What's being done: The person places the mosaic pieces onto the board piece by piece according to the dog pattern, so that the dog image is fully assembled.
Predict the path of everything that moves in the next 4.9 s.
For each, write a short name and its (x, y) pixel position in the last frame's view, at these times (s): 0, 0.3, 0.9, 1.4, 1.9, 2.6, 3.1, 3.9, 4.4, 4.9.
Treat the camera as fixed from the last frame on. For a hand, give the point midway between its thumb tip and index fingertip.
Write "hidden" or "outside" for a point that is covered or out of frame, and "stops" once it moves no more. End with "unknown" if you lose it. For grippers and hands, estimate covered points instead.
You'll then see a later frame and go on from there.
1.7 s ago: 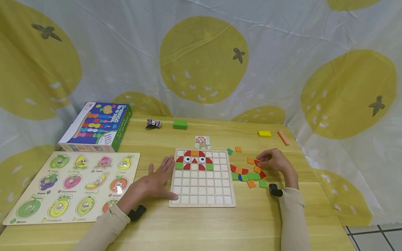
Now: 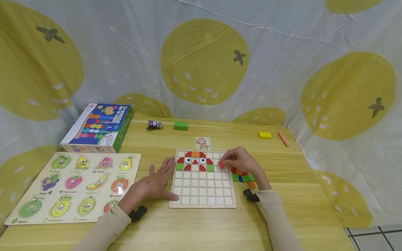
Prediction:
red quarter-circle mosaic piece: (222, 165) (212, 166) (194, 172) (181, 175) stops
right hand: (218, 163) (206, 164) (190, 174) (176, 174) (177, 174) (177, 173) (197, 169) (241, 171) (240, 174) (239, 175)

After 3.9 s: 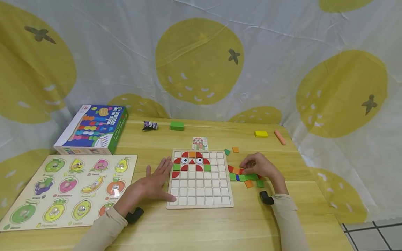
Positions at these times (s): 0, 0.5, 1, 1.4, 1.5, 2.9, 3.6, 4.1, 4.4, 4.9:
red quarter-circle mosaic piece: (242, 172) (242, 173) (241, 175) (241, 172) (241, 171) (190, 176) (186, 177) stops
right hand: (238, 171) (236, 173) (236, 174) (237, 172) (237, 171) (187, 177) (182, 179) (180, 177) (182, 178) (180, 184)

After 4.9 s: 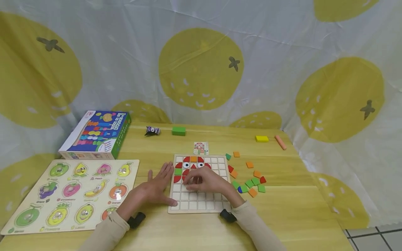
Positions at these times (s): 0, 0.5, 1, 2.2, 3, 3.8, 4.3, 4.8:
orange square mosaic piece: (237, 155) (237, 155) hidden (236, 156) (235, 157) (203, 172) (195, 176) (195, 176)
right hand: (181, 188) (186, 184) (220, 160) (234, 157) (234, 157) (201, 170) (194, 174) (194, 175)

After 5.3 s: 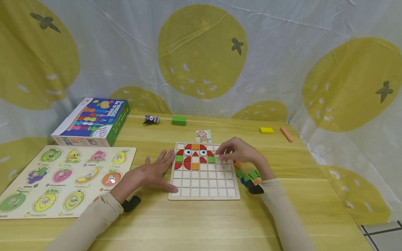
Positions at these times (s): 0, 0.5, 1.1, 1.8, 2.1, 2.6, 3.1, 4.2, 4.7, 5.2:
red quarter-circle mosaic piece: (235, 159) (235, 159) (235, 158) (229, 158) (218, 161) (208, 164) (203, 166) stops
right hand: (214, 158) (233, 158) (231, 160) (226, 157) (214, 160) (202, 166) (199, 168) (207, 162) (206, 163) (211, 161)

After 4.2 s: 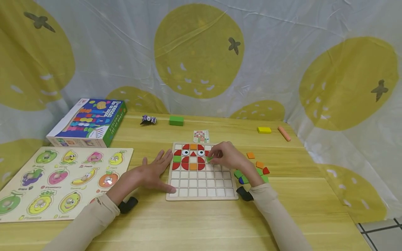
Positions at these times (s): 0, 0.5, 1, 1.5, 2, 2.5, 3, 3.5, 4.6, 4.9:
red quarter-circle mosaic piece: (266, 171) (266, 171) (266, 171) (266, 171) (266, 171) (266, 171) (266, 171) (265, 170) (237, 162) (222, 163)
right hand: (205, 162) (204, 163) (209, 161) (193, 156) (191, 157) (228, 158) (259, 168) (263, 171) (233, 164) (220, 163)

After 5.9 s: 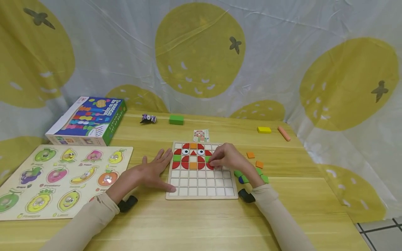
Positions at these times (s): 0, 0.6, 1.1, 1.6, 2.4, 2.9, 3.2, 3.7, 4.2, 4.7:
green square mosaic piece: (237, 174) (237, 174) (237, 174) (238, 173) (238, 172) (207, 172) (195, 173) stops
small blue mosaic piece: (241, 181) (241, 181) (241, 181) (241, 181) (241, 181) (241, 181) (241, 181) (241, 181) (241, 181) (236, 174)
right hand: (207, 163) (232, 155) (238, 162) (236, 174) (235, 172) (204, 170) (191, 172) (191, 173) (245, 185) (234, 170)

